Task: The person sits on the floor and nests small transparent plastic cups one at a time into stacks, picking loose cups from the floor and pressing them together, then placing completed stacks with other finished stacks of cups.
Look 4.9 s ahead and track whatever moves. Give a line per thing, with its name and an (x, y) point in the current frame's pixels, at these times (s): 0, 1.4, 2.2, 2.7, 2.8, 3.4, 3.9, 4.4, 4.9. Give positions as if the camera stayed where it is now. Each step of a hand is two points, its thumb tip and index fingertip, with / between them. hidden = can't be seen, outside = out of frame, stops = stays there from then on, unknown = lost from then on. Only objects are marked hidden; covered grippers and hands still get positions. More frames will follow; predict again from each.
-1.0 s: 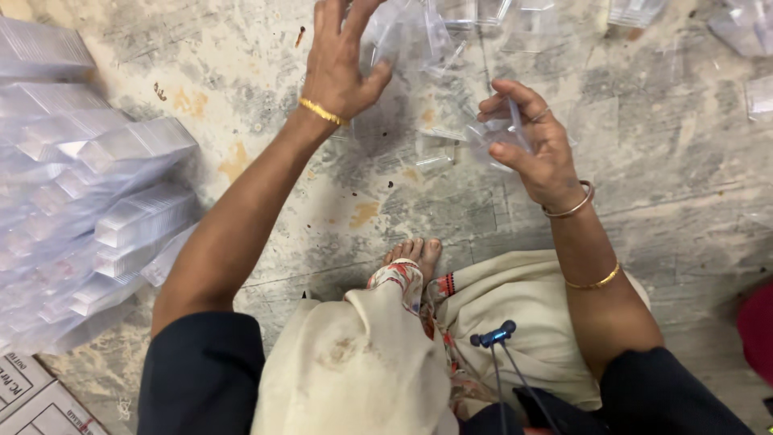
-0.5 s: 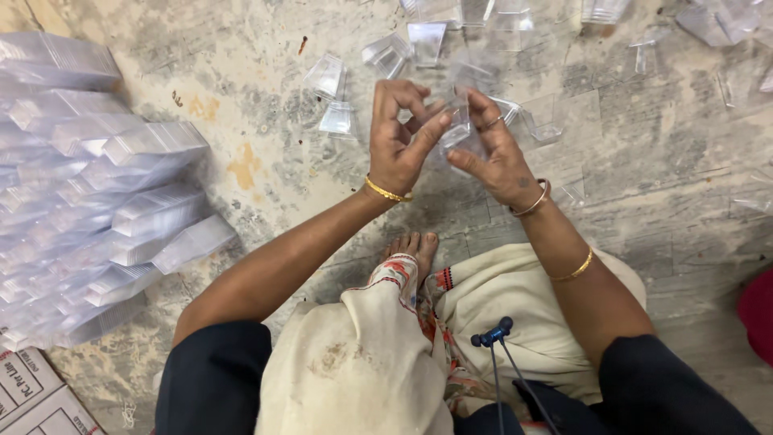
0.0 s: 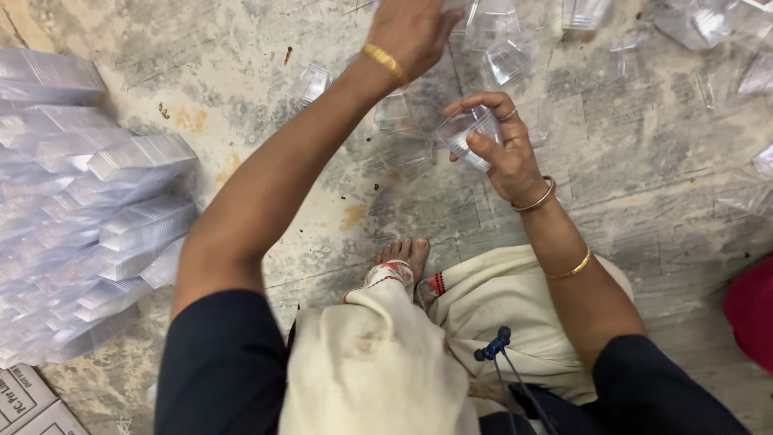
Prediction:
stack of clear plastic cups: (471, 135) (491, 124) (477, 128) (480, 125) (480, 134) (475, 156) (474, 149) (441, 151) (446, 161)
clear plastic cup: hidden hidden (392, 55) (408, 68) (461, 112) hidden hidden hidden hidden
clear plastic cup: hidden hidden hidden hidden hidden (399, 105) (411, 114) (427, 131) hidden
left hand: (464, 9)/outside outside (398, 78)/(416, 35) (419, 71)/(437, 40) (458, 112)/(477, 61) (471, 129)/(461, 68) (437, 130)/(434, 102) (420, 105)/(422, 100) (343, 129)/(350, 70)
right hand: (471, 138)/(469, 106) (481, 127)/(493, 89) (472, 127)/(474, 93) (474, 127)/(482, 74) (473, 135)/(477, 79) (466, 141)/(453, 110) (470, 138)/(463, 105) (440, 172)/(442, 102) (433, 176)/(433, 131)

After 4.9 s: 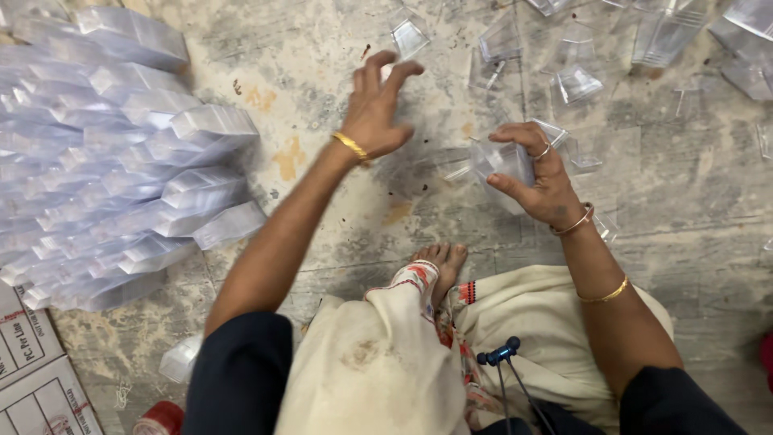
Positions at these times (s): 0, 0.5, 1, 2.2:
stack of clear plastic cups: (504, 169) (484, 170) (561, 149) (601, 143)
clear plastic cup: (389, 77) (452, 131) hidden hidden
left hand: (401, 129)/(420, 74) (430, 145)/(448, 111) (476, 76)/(536, 34) (512, 92)/(526, 63)
right hand: (488, 182)/(497, 138) (475, 199)/(494, 128) (573, 159)/(583, 101) (624, 142)/(637, 84)

